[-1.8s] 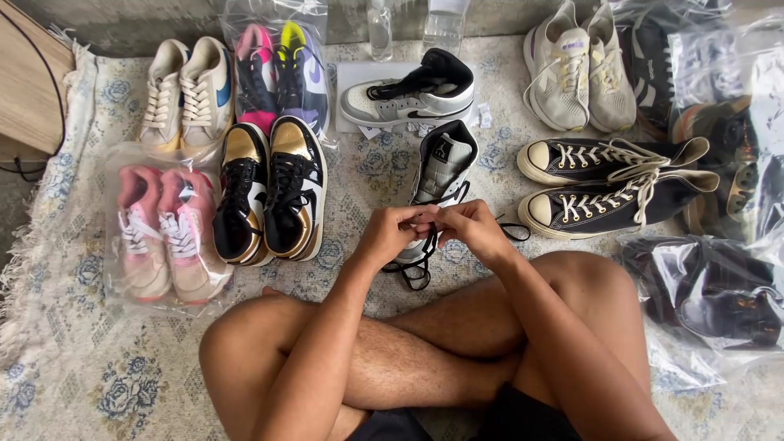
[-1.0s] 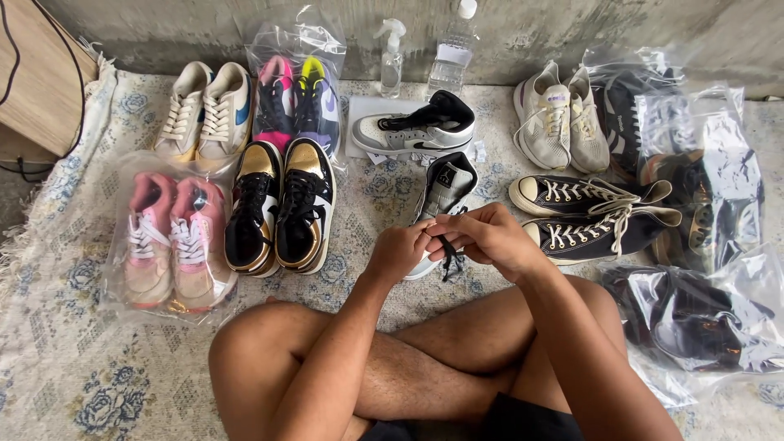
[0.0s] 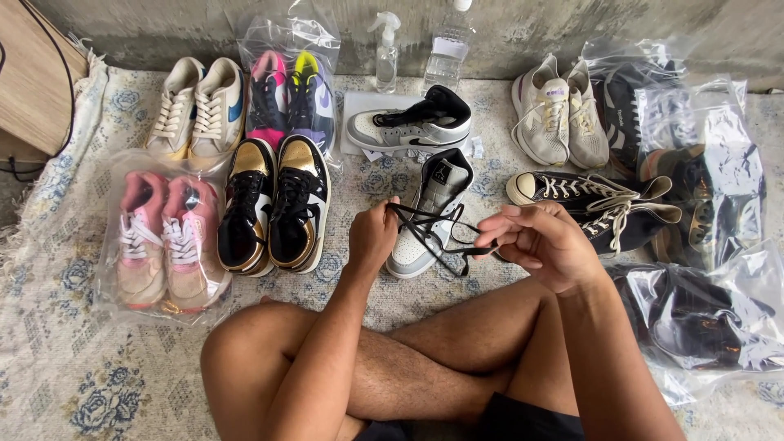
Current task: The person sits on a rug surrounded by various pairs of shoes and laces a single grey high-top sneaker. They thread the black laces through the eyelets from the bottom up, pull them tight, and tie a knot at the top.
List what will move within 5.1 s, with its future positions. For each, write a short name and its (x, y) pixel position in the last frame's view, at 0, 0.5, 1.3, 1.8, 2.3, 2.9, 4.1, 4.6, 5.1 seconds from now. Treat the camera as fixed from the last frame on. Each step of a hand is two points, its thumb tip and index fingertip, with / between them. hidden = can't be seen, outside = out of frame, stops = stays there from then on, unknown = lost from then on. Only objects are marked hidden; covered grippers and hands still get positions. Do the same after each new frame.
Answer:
grey high-top sneaker: (430, 213) (439, 213) (441, 211) (441, 204) (444, 207) (441, 208) (437, 208) (444, 209) (448, 213)
black shoelace: (436, 235) (442, 235) (393, 287) (447, 271) (450, 275) (425, 284) (436, 266) (434, 266) (449, 253)
left hand: (394, 204)/(397, 212) (407, 203)/(406, 222) (421, 274)/(421, 279) (500, 340)/(489, 347) (505, 351)/(481, 357) (427, 305)/(432, 305) (432, 269)/(438, 222) (442, 244)/(438, 233) (435, 226)/(434, 216)
right hand: (516, 209)/(489, 221) (519, 219)/(490, 211) (430, 259)/(419, 224) (453, 259)/(419, 222) (414, 202)/(423, 254) (406, 214)/(423, 255) (410, 215)/(418, 257) (415, 219)/(420, 249) (432, 209)/(435, 239)

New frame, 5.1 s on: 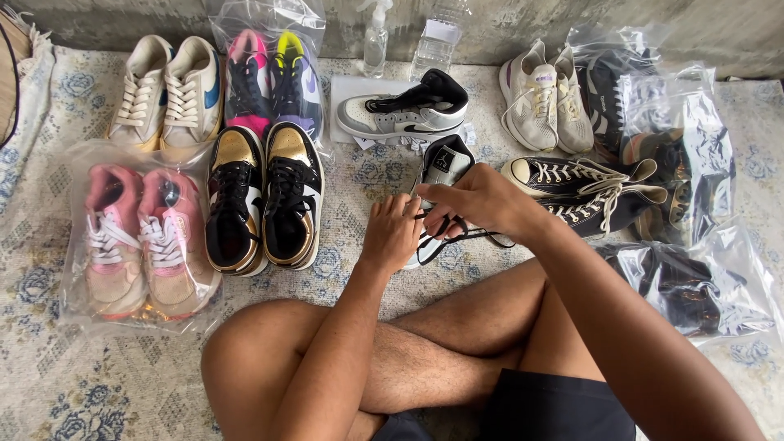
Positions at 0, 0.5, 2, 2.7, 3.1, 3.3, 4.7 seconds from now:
black shoelace: (440, 238) (434, 222) (422, 225) (432, 226) (435, 218) (435, 218) (402, 230)
left hand: (420, 213)/(418, 203) (395, 204)/(393, 181) (423, 223)/(434, 217) (423, 216)/(425, 228) (431, 204)/(433, 214) (426, 203)/(428, 214) (359, 201)/(349, 203)
right hand: (429, 190)/(431, 222) (427, 199)/(425, 233) (435, 192)/(426, 218) (444, 227)/(433, 216) (448, 224)/(440, 224) (449, 222)/(443, 235) (439, 238)/(436, 233)

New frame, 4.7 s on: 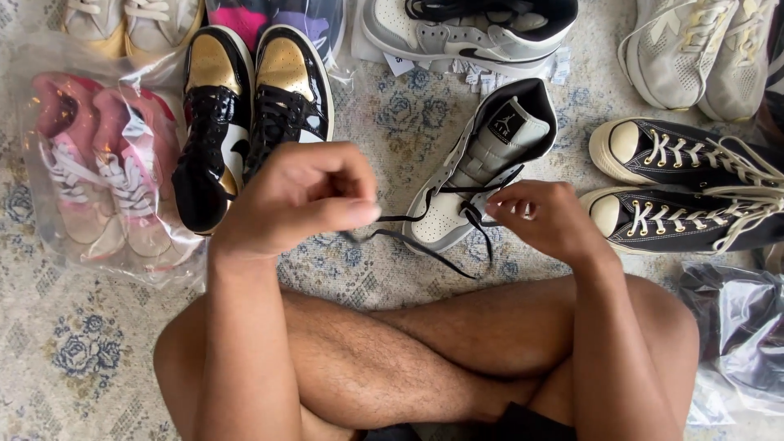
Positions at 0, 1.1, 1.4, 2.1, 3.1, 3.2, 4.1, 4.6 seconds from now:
grey high-top sneaker: (478, 169) (488, 164) (483, 161) (480, 166) (479, 162) (479, 159) (464, 163) (464, 162)
black shoelace: (439, 223) (448, 225) (475, 212) (521, 206) (469, 180) (472, 188) (442, 167) (401, 204)
left hand: (361, 219)/(344, 222) (457, 212)/(455, 208) (458, 212)/(458, 208) (450, 211)/(455, 202) (457, 179)/(450, 179) (468, 180)/(460, 179) (435, 169)/(433, 150) (85, 317)/(138, 264)
right hand: (497, 212)/(495, 199) (473, 205)/(471, 219) (505, 213)/(510, 231) (758, 170)/(733, 216) (475, 208)/(496, 200) (471, 205)/(494, 197) (457, 206)/(488, 201) (459, 207)/(483, 200)

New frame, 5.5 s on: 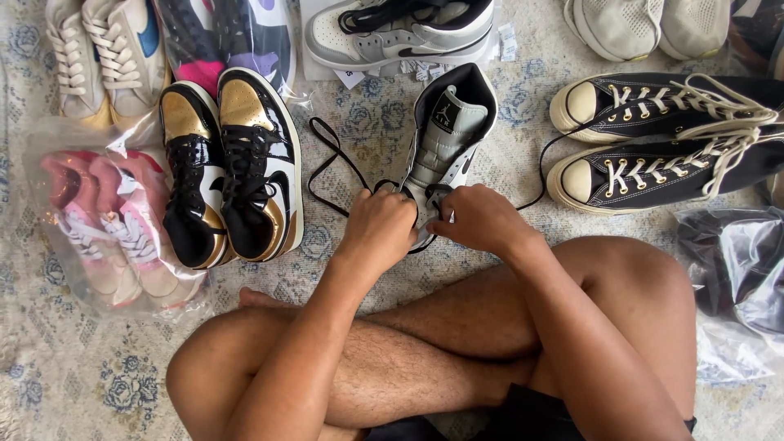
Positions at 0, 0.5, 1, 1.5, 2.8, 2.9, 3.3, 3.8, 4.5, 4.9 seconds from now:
black shoelace: (398, 190) (386, 186) (388, 183) (396, 220) (404, 208) (405, 208) (407, 209) (406, 205) stops
left hand: (413, 235)/(404, 225) (335, 124)/(342, 117) (376, 205)/(372, 191) (364, 234)/(364, 209) (385, 169)/(377, 164) (404, 184)/(391, 174) (406, 184)/(399, 175) (394, 166)/(390, 166) (375, 149)/(379, 150) (394, 151)/(390, 158)
right hand: (432, 229)/(449, 226) (443, 224)/(455, 231) (437, 237)/(450, 249) (427, 263)/(435, 268) (443, 200)/(452, 200) (443, 199)/(450, 203) (444, 186)/(440, 192) (437, 184)/(430, 190) (466, 145)/(462, 159) (459, 158)/(467, 177)

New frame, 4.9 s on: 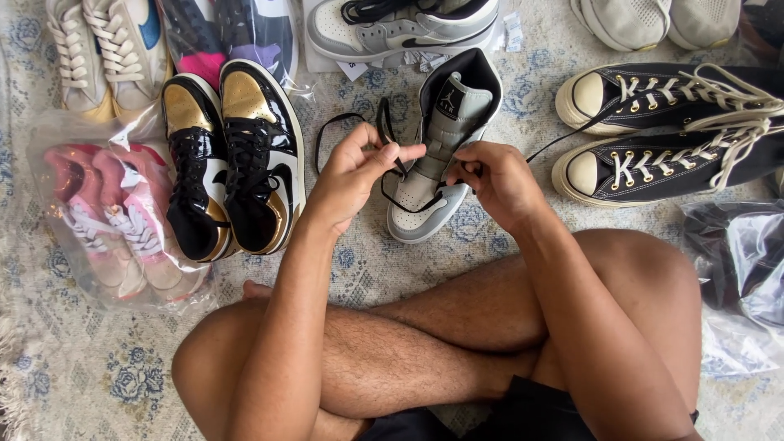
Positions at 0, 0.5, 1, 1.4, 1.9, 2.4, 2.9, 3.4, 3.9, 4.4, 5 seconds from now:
black shoelace: (407, 200) (398, 176) (403, 187) (401, 185) (414, 183) (421, 183) (433, 183) stops
left hand: (398, 145)/(395, 151) (328, 138)/(335, 134) (376, 161)/(370, 135) (378, 206)/(365, 207) (383, 177)/(398, 168) (409, 185)/(407, 182) (420, 186)/(420, 180) (425, 185)/(425, 176) (428, 186)/(427, 178) (431, 199)/(432, 186) (431, 184)/(434, 183)
right hand: (467, 151)/(474, 171) (432, 171)/(436, 185) (428, 185)/(445, 183) (431, 204)/(446, 192) (433, 209)/(444, 187) (439, 197)/(432, 201) (451, 200)/(446, 194) (470, 193)/(465, 178) (448, 179)/(443, 180) (444, 177)/(440, 185) (455, 183)/(451, 191)

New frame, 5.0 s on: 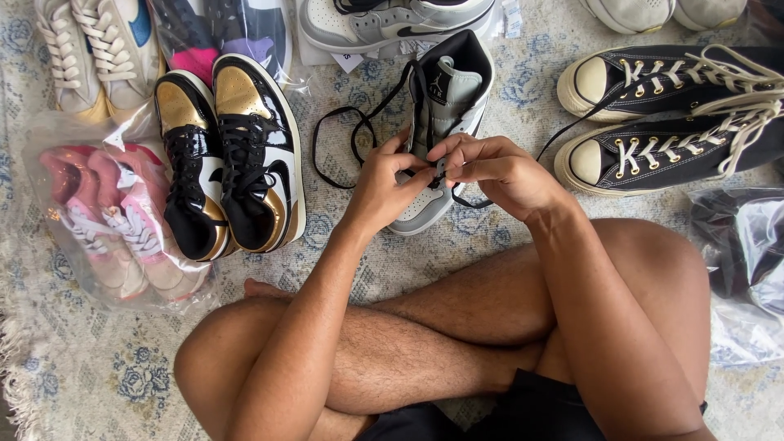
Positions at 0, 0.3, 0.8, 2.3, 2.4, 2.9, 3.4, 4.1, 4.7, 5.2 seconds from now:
grey high-top sneaker: (441, 134) (442, 134) (443, 131) (445, 135) (446, 133) (444, 132) (439, 136) (448, 143) (444, 234) (440, 370)
black shoelace: (436, 174) (431, 176) (425, 170) (425, 179) (428, 177) (423, 176) (416, 179) (432, 174) (439, 242) (437, 324)
left hand: (429, 178)/(432, 176) (420, 163)/(427, 168) (425, 155)/(429, 150) (403, 177)/(400, 177) (407, 175)/(410, 178) (414, 182)/(416, 183) (386, 180)/(389, 192) (405, 182)/(412, 189) (418, 253)/(424, 256) (428, 299)/(448, 279)
right hand: (453, 176)/(449, 184) (453, 180)/(449, 188) (434, 182)/(424, 186) (449, 178)/(450, 177) (449, 173)/(450, 173) (429, 183)/(427, 181) (444, 162)/(443, 177) (467, 177)/(466, 187) (460, 241)/(461, 250) (456, 249)/(436, 261)

